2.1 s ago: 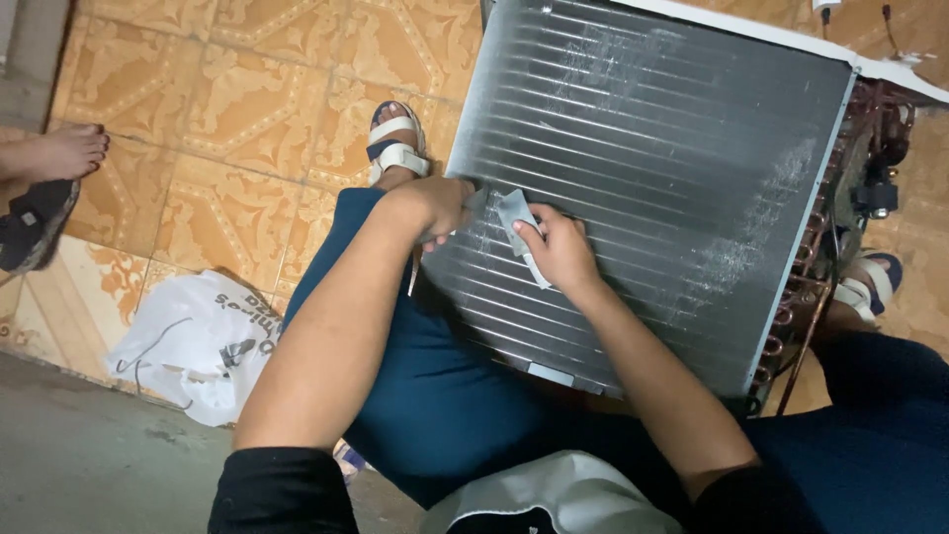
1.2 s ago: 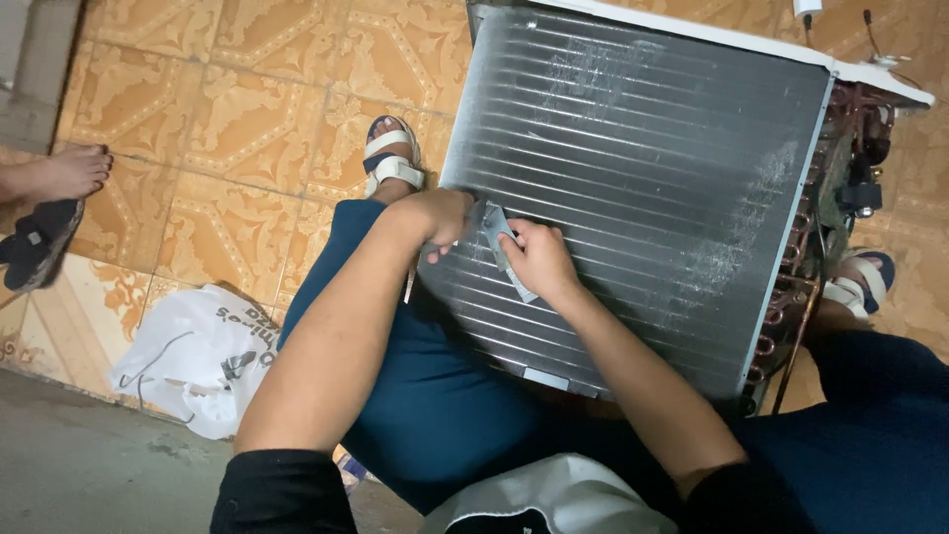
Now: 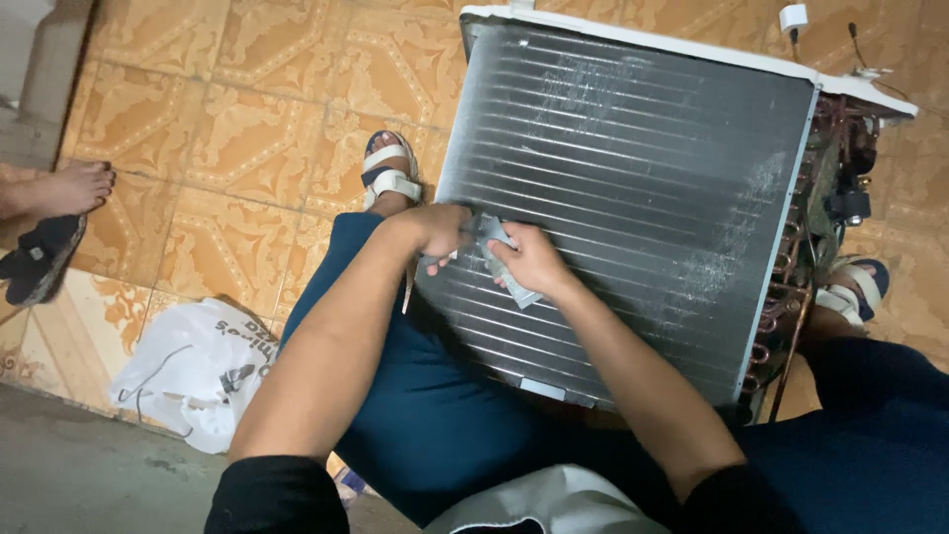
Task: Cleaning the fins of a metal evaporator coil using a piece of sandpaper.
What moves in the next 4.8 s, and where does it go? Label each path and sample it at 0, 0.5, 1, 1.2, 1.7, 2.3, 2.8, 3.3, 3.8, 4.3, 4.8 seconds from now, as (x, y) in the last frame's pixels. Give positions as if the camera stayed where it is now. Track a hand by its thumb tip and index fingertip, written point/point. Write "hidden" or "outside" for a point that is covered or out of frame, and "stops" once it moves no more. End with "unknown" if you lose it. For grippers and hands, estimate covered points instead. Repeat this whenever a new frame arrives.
flat gray metal strip: (469, 227) (467, 213) (470, 217) (470, 218) (473, 216) (473, 217) (469, 193) (468, 216) (475, 224) stops
flat gray metal strip: (497, 249) (507, 235) (504, 235) (504, 234) (504, 237) (502, 236) (506, 216) (510, 243) stops
left hand: (462, 239)/(465, 227) (452, 228)/(456, 209) (460, 228)/(461, 214) (461, 230)/(462, 218) (462, 228)/(464, 219) (459, 231)/(459, 232) (456, 203)/(461, 208) (443, 234)/(451, 220) (455, 239)/(462, 223) stops
right hand: (492, 245)/(487, 244) (499, 235)/(501, 221) (497, 235)/(501, 225) (501, 237)/(502, 229) (497, 236)/(497, 228) (501, 233)/(496, 233) (498, 220)/(494, 208) (504, 243)/(500, 232) stops

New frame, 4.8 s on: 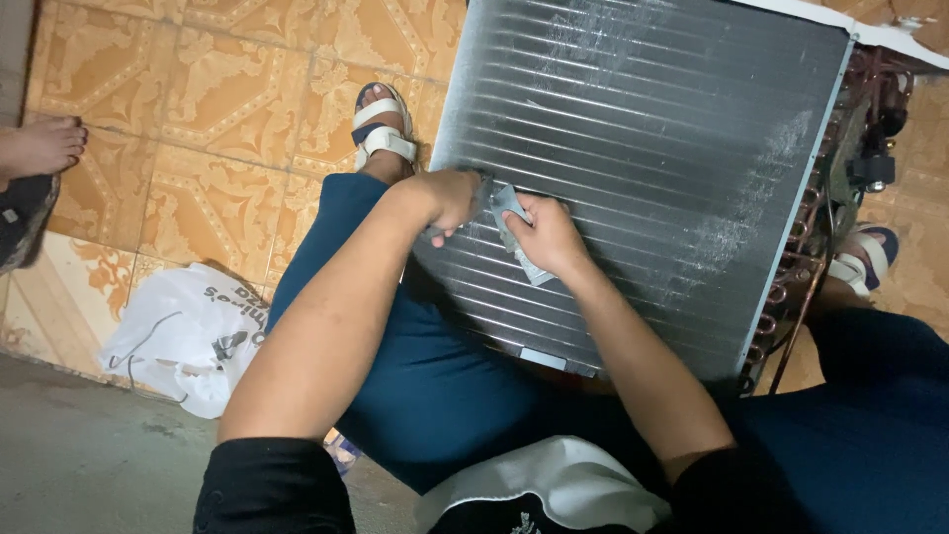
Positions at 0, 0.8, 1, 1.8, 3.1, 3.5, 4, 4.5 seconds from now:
flat gray metal strip: (482, 193) (469, 178) (477, 186) (631, 246) (702, 279) (707, 280) stops
flat gray metal strip: (509, 217) (527, 204) (519, 212) (802, 261) (761, 284) (751, 288) (755, 294) (767, 290)
left hand: (463, 208)/(469, 192) (453, 187)/(451, 171) (459, 198)/(464, 187) (602, 265)/(614, 243) (665, 301)/(687, 255) (669, 302)/(690, 260) (674, 314)/(682, 278) (685, 283)/(684, 270)
right hand: (506, 220)/(501, 205) (523, 203)/(516, 190) (517, 213)/(511, 205) (819, 287)/(801, 260) (778, 321)/(762, 274) (772, 327)/(758, 290) (774, 329)/(771, 297) (789, 313)/(780, 290)

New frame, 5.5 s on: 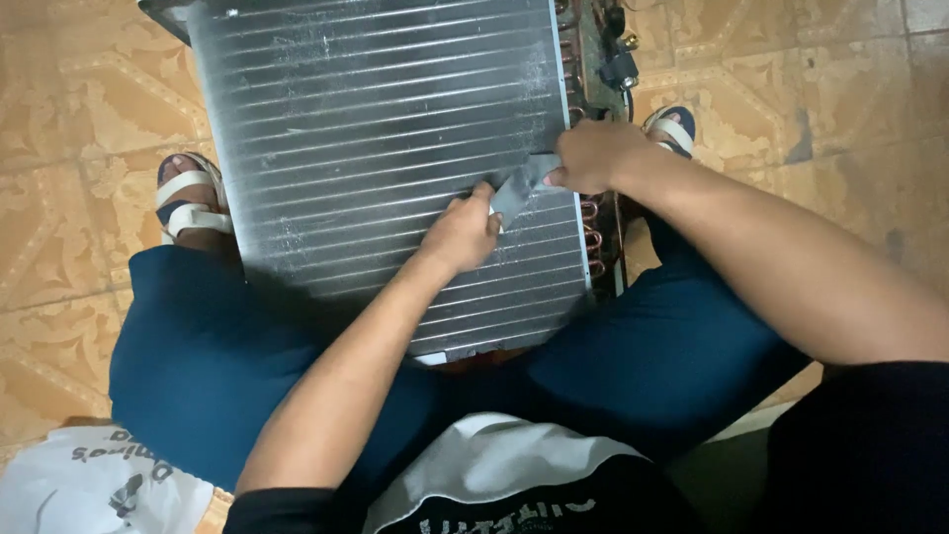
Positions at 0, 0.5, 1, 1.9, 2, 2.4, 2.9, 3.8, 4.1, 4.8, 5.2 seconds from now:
flat gray metal strip: (509, 193) (495, 184) (504, 187) (466, 171) (460, 179) (467, 193) (495, 189) (501, 192) (501, 193) (497, 172) (468, 174)
flat gray metal strip: (546, 169) (541, 167) (541, 169) (545, 153) (541, 164) (527, 177) (538, 174) (541, 178) (542, 178) (537, 159) (517, 122)
left hand: (491, 220)/(488, 202) (479, 208)/(471, 187) (486, 210)/(482, 194) (448, 203)/(442, 172) (439, 212)/(434, 181) (441, 219)/(444, 192) (471, 212)/(470, 183) (488, 212)/(483, 198) (486, 213)/(481, 196) (486, 197)/(487, 182) (442, 200)/(449, 173)
right hand: (552, 178)/(585, 175) (548, 175)/(583, 174) (547, 172)/(578, 176) (551, 164)/(585, 169) (547, 177)/(581, 178) (533, 189)/(543, 167) (558, 198)/(552, 157) (556, 203)/(559, 175) (557, 202)/(561, 174) (553, 193)/(549, 150) (525, 170)/(522, 109)

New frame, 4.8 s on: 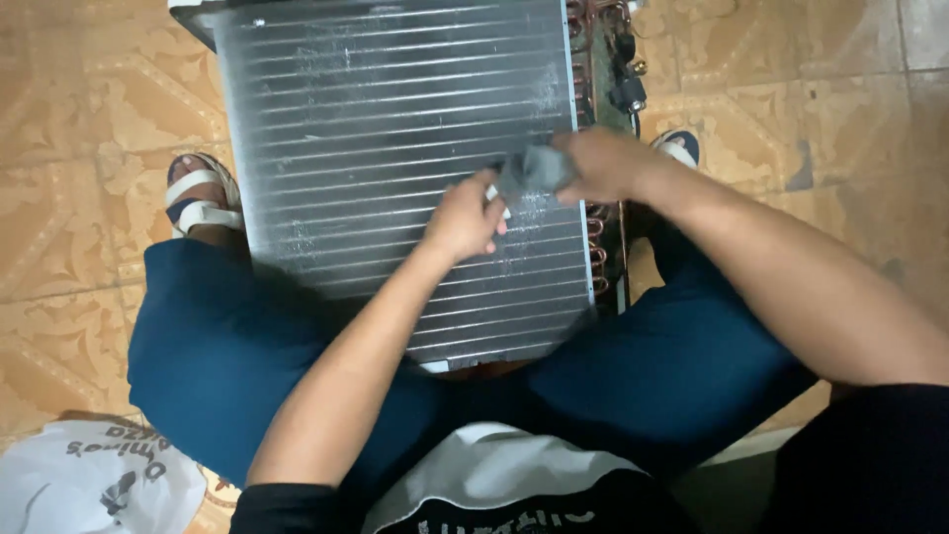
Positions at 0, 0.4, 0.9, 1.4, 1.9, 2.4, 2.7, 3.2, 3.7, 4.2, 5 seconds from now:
flat gray metal strip: (509, 179) (480, 181) (457, 196) (452, 174) (452, 223) (446, 210) (436, 220) (434, 217) (435, 220) stops
flat gray metal strip: (547, 168) (528, 132) (528, 149) (533, 155) (535, 162) (535, 195) (539, 205) stops
left hand: (497, 203)/(498, 189) (455, 205)/(462, 179) (435, 214)/(423, 201) (429, 212)/(418, 152) (424, 238)/(432, 224) (418, 221)/(422, 207) (405, 239)/(412, 216) (400, 233)/(412, 208) (406, 237)/(415, 228) (404, 240)/(411, 232) (391, 251)/(402, 240)
right hand: (561, 201)/(558, 160) (535, 178)/(534, 120) (550, 175)/(543, 137) (563, 175)/(545, 132) (564, 179)/(545, 147) (567, 193)/(546, 178) (566, 199)/(552, 185) (561, 196)/(557, 183) (550, 190)/(553, 183) (554, 199)/(559, 184) (567, 221)/(551, 185)

